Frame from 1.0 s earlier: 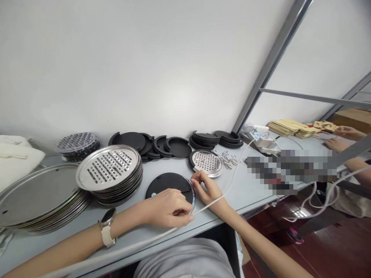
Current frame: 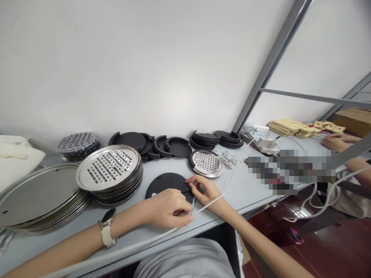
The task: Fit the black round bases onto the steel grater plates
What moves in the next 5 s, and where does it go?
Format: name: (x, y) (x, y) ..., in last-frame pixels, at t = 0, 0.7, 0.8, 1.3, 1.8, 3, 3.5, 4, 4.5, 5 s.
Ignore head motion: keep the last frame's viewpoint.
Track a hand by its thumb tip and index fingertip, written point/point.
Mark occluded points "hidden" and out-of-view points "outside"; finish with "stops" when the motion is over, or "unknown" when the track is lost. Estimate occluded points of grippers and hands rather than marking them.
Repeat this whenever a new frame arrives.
small metal clip: (187, 182) (191, 187) (191, 188) (190, 188) (190, 181) (207, 192) (195, 186) (192, 186) (188, 186) (186, 194)
right hand: (191, 184)/(187, 183) (186, 190)/(189, 186) (186, 192)/(189, 186) (184, 191)/(189, 188) (190, 182)/(191, 183) (202, 166)/(203, 181) (203, 167)/(199, 175) (201, 175)/(195, 172) (188, 188)/(189, 184) (187, 189)/(195, 194)

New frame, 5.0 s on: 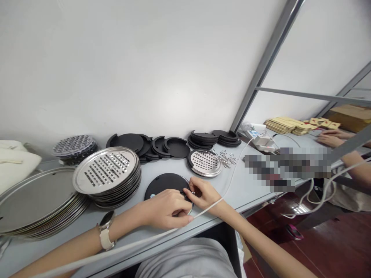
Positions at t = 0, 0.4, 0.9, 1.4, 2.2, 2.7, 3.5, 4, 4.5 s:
small metal clip: (185, 194) (186, 190) (188, 186) (189, 182) (191, 191) (193, 181) (188, 184) (189, 185) (191, 183)
left hand: (190, 218)/(176, 216) (190, 219)/(176, 217) (188, 222)/(187, 211) (188, 231)/(206, 218) (186, 223)/(205, 213) (184, 222)/(202, 212) (184, 221)/(196, 217) stops
right hand: (186, 189)/(194, 194) (184, 193)/(190, 192) (186, 186)/(191, 190) (189, 183)/(190, 186) (189, 196)/(190, 191) (194, 178)/(198, 181) (190, 184)/(193, 186) (190, 184)/(193, 186) (191, 181)/(197, 188)

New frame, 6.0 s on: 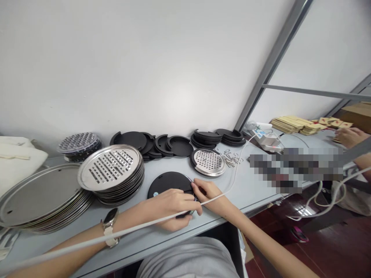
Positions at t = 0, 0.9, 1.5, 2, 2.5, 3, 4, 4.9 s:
right hand: (192, 185)/(200, 193) (193, 186)/(199, 193) (196, 191)/(201, 195) stops

